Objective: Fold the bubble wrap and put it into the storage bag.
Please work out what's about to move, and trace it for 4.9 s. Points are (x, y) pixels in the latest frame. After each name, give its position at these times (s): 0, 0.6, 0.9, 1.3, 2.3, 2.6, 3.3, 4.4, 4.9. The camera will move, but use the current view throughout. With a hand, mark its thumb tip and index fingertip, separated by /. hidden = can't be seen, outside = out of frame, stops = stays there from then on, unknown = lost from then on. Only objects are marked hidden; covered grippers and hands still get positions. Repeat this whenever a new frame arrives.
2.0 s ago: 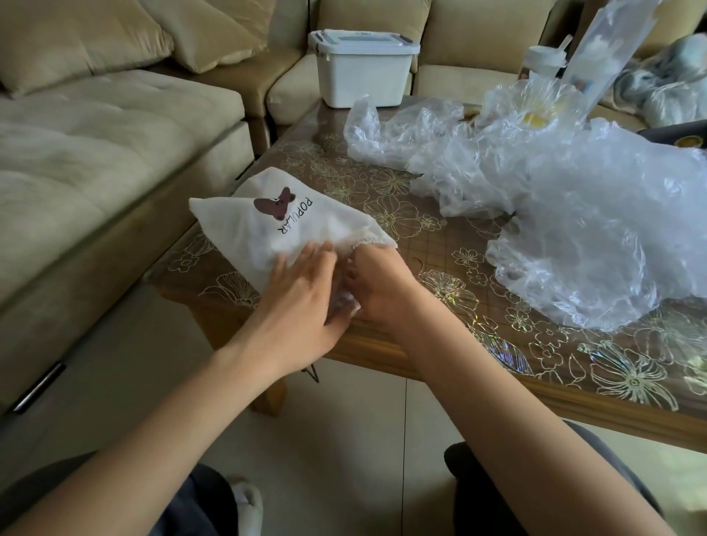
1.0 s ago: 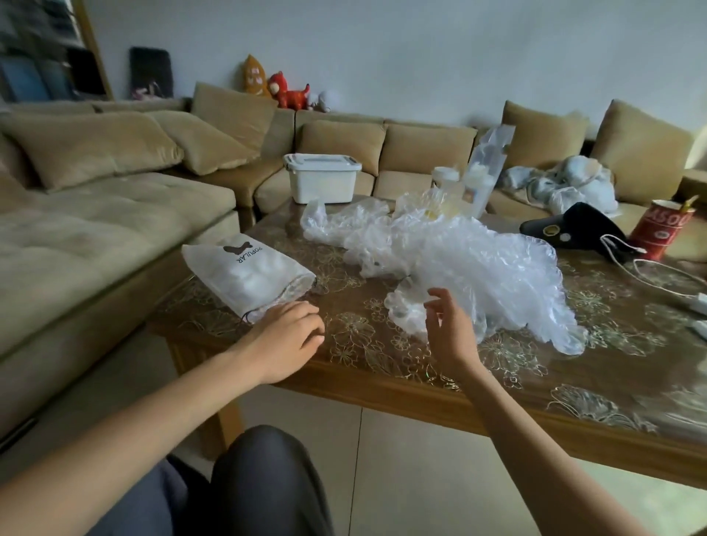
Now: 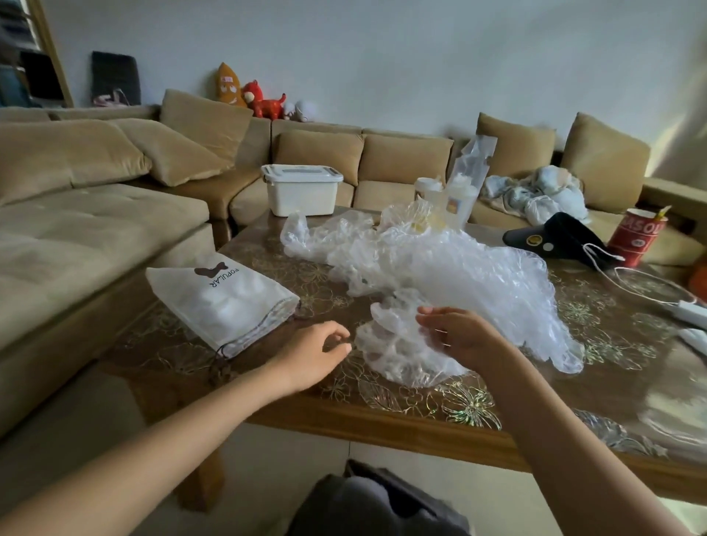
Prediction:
clear elastic plastic cover: (400, 343) (320, 339) (322, 348) (321, 262) (336, 373) (337, 365) (330, 362) (326, 339) (302, 377)
left hand: (352, 340)/(354, 331) (295, 332)/(301, 330) (291, 336)/(293, 339) (315, 304)/(326, 291) (333, 436)/(340, 343) (321, 399)/(343, 383) (293, 383)/(303, 372) (299, 312)/(297, 322) (306, 320)/(310, 312)
right hand: (415, 323)/(418, 315) (343, 361)/(334, 336) (389, 344)/(391, 327) (394, 307)/(390, 290) (348, 380)/(354, 333) (380, 376)/(360, 331) (368, 391)/(360, 362) (376, 317)/(384, 296) (292, 422)/(282, 422)

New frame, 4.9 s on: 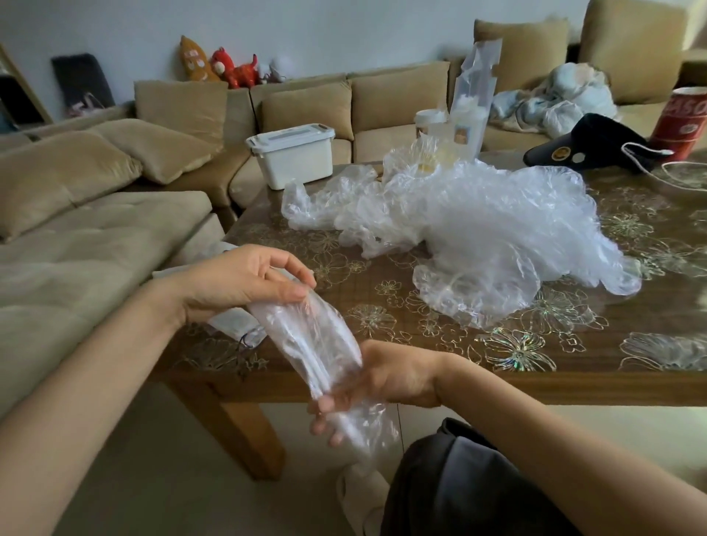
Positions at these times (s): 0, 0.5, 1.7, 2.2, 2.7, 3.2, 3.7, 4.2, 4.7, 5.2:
white drawstring storage bag: (230, 319) (230, 319) (230, 319) (230, 319) (230, 319) (230, 319) (230, 319) (230, 319) (230, 319) (218, 273)
clear elastic plastic cover: (324, 359) (306, 383) (342, 391) (305, 362) (321, 349) (326, 351) (319, 347) (318, 364) (333, 333) (306, 335)
left hand: (313, 298)/(318, 287) (307, 303)/(316, 293) (339, 323)/(359, 336) (308, 342)/(320, 336) (321, 350)/(331, 323) (318, 358)/(326, 330) (294, 352)/(304, 360) (296, 363)/(306, 377) (277, 322)/(266, 293) (236, 294)/(237, 277)
right hand: (322, 407)/(313, 407) (346, 364)/(327, 304) (370, 318)/(337, 331) (314, 384)/(289, 336) (324, 354)/(353, 374) (327, 362)/(326, 329) (359, 343)/(360, 344) (319, 367)/(317, 351) (338, 334)/(334, 319) (310, 334)/(306, 320)

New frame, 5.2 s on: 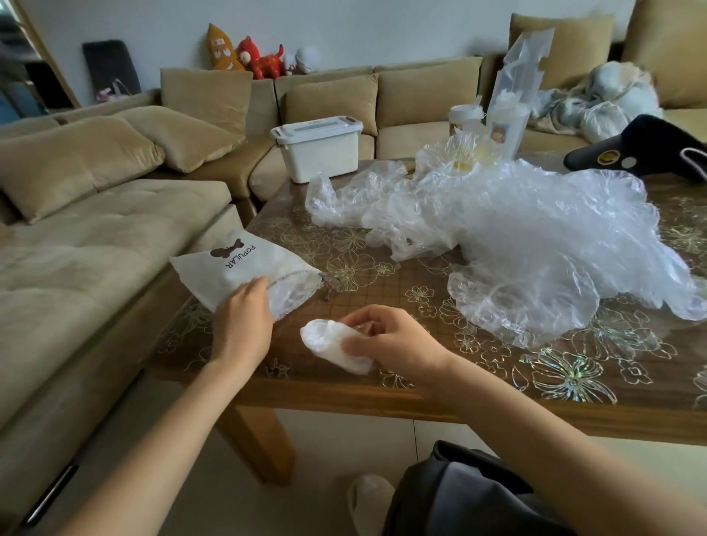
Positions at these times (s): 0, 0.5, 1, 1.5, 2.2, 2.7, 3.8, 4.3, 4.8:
white drawstring storage bag: (246, 272) (260, 297) (261, 298) (266, 271) (257, 272) stops
clear elastic plastic cover: (520, 302) (520, 302) (520, 302) (520, 302) (406, 291) (393, 316) (422, 338) (398, 298) (423, 341)
left hand: (260, 292)/(262, 274) (254, 278)/(268, 257) (296, 334)/(290, 300) (300, 285)/(284, 263) (369, 226)/(369, 234) (342, 285)/(343, 305) (407, 408)/(440, 370) (357, 266)/(375, 273) (366, 348)/(383, 340)
right hand: (340, 343)/(336, 326) (298, 343)/(297, 335) (298, 326)/(295, 327) (428, 318)/(423, 272) (452, 261)/(434, 256) (458, 288)/(458, 293) (492, 326)/(461, 278) (469, 272)/(468, 280) (477, 366)/(460, 350)

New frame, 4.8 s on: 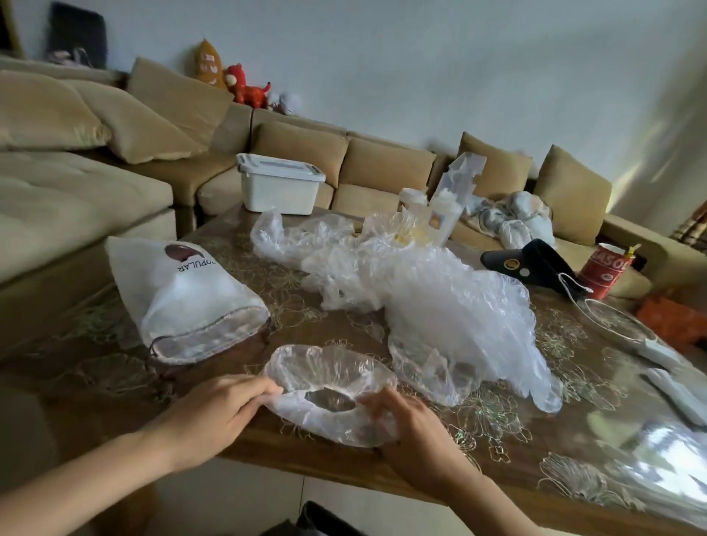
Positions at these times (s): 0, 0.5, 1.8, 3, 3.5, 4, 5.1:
clear elastic plastic cover: (330, 395) (332, 374) (275, 403) (220, 396) (220, 345) (242, 355) (190, 379)
left hand: (273, 393)/(293, 388) (282, 338)/(273, 343) (290, 349)/(297, 344) (232, 374)/(248, 379) (212, 343)/(229, 336) (234, 372)/(259, 353) (161, 379)/(175, 382)
right hand: (374, 428)/(363, 409) (385, 361)/(396, 384) (300, 354)/(287, 337) (283, 362)/(267, 323) (210, 375)/(232, 397) (234, 371)/(262, 356) (245, 341)/(224, 334)

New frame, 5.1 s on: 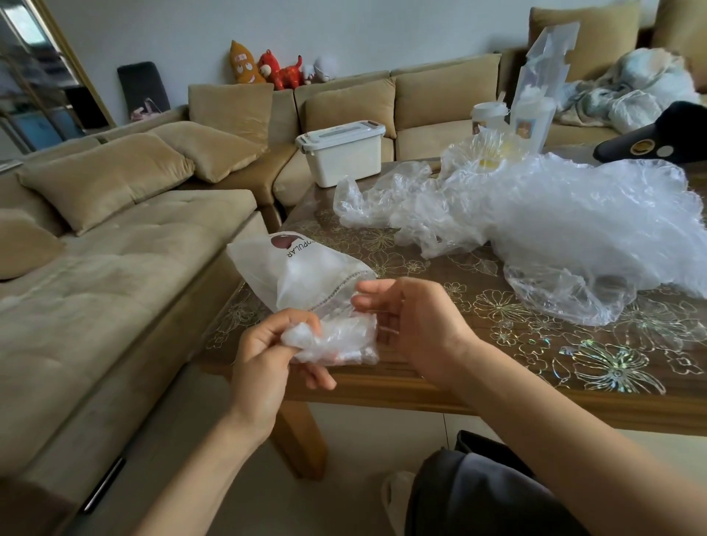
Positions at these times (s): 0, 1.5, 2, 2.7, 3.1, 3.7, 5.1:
white drawstring storage bag: (302, 276) (301, 277) (289, 289) (310, 250) (311, 262) stops
clear elastic plastic cover: (567, 290) (567, 290) (567, 290) (559, 276) (491, 274) (445, 321) (450, 323)
left hand: (313, 342)/(326, 342) (299, 274)/(312, 243) (325, 329)/(297, 294) (341, 265)/(340, 258) (443, 249)/(438, 253) (397, 280)/(400, 288) (442, 309)/(425, 281)
right hand: (367, 298)/(348, 296) (303, 312)/(304, 321) (333, 296)/(318, 297) (547, 292)/(547, 289) (530, 240)/(523, 239) (485, 280)/(509, 299) (465, 317)/(476, 281)

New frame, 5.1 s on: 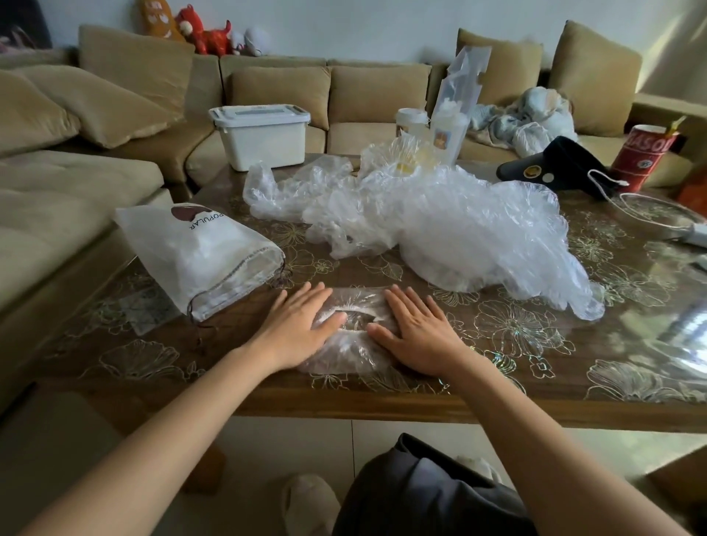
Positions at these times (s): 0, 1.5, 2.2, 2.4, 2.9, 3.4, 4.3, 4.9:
clear elastic plastic cover: (351, 329) (348, 324) (328, 338) (317, 340) (320, 337) (332, 333) (337, 283) (342, 292)
left hand: (344, 314)/(333, 283) (299, 298)/(288, 308) (283, 317)/(285, 326) (265, 310)/(265, 309) (305, 359)/(311, 307) (314, 357)/(301, 304) (333, 253)/(338, 255) (326, 238)/(343, 256)
right hand: (367, 323)/(382, 286) (386, 297)/(405, 312) (295, 339)/(309, 320) (299, 365)/(304, 310) (324, 354)/(318, 313) (370, 313)/(388, 311) (356, 259)/(359, 259) (368, 271)/(346, 271)

